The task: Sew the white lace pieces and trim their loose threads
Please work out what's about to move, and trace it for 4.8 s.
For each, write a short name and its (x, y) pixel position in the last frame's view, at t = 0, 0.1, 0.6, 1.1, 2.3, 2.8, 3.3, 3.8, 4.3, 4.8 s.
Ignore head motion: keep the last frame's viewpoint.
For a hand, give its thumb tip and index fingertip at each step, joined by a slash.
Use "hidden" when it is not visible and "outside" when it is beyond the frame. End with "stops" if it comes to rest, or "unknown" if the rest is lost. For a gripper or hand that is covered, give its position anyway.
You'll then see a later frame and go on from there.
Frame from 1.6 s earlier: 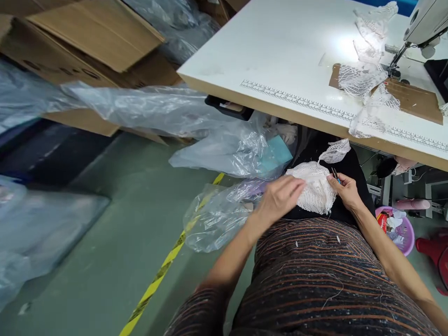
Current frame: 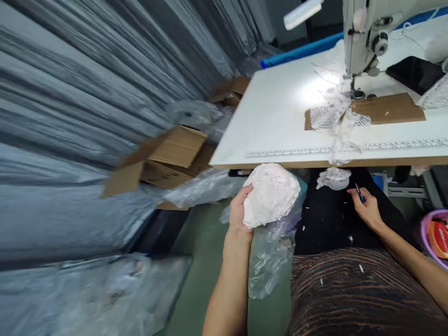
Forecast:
stack of white lace pieces: (271, 194) (256, 183) (251, 125) (254, 130) stops
blue thread snips: (360, 193) (360, 194) (361, 195) (359, 195) (364, 199) (344, 189) (332, 181) (345, 231) (328, 208) (327, 209)
white lace piece: (333, 178) (333, 178) (333, 178) (333, 178) (334, 182) (320, 194) (309, 195) (323, 245) (311, 227) (310, 227)
chain of stitched white lace pieces: (337, 118) (337, 118) (337, 118) (337, 118) (337, 118) (337, 118) (337, 118) (324, 137) stops
left hand: (254, 183)/(261, 178) (233, 167)/(245, 159) (235, 109)/(242, 115) (212, 126)/(210, 129) (330, 183)/(327, 183) (324, 204)/(319, 208) (296, 192)/(306, 183) (319, 221)/(333, 208) (324, 213)/(325, 212) (322, 210)/(322, 213)
right hand: (352, 190)/(347, 195) (351, 191)/(347, 196) (353, 191)/(346, 193) (351, 192)/(344, 193) (350, 194)/(349, 202) (333, 186)/(329, 181) (321, 183)/(320, 178) (333, 233)/(330, 236) (328, 204)/(329, 219) (325, 207)/(328, 219)

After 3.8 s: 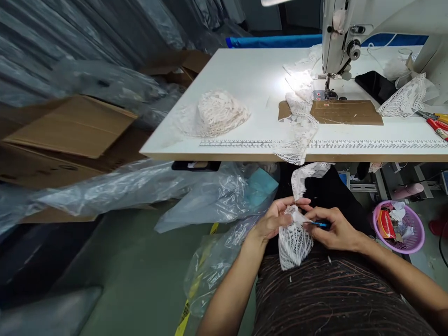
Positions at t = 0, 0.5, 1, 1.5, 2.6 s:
blue thread snips: (317, 224) (301, 203) (299, 205) (327, 180) (305, 198)
white lace piece: (295, 241) (282, 224) (281, 224) (280, 222) (289, 215)
left hand: (292, 217)/(305, 204) (297, 208)/(297, 208) (295, 206)/(294, 209) (296, 203)/(294, 208) (304, 200)/(303, 202)
right hand: (305, 228)/(302, 231) (301, 199)/(300, 215) (297, 202)/(299, 215) (311, 178)/(316, 172) (305, 192)/(309, 208)

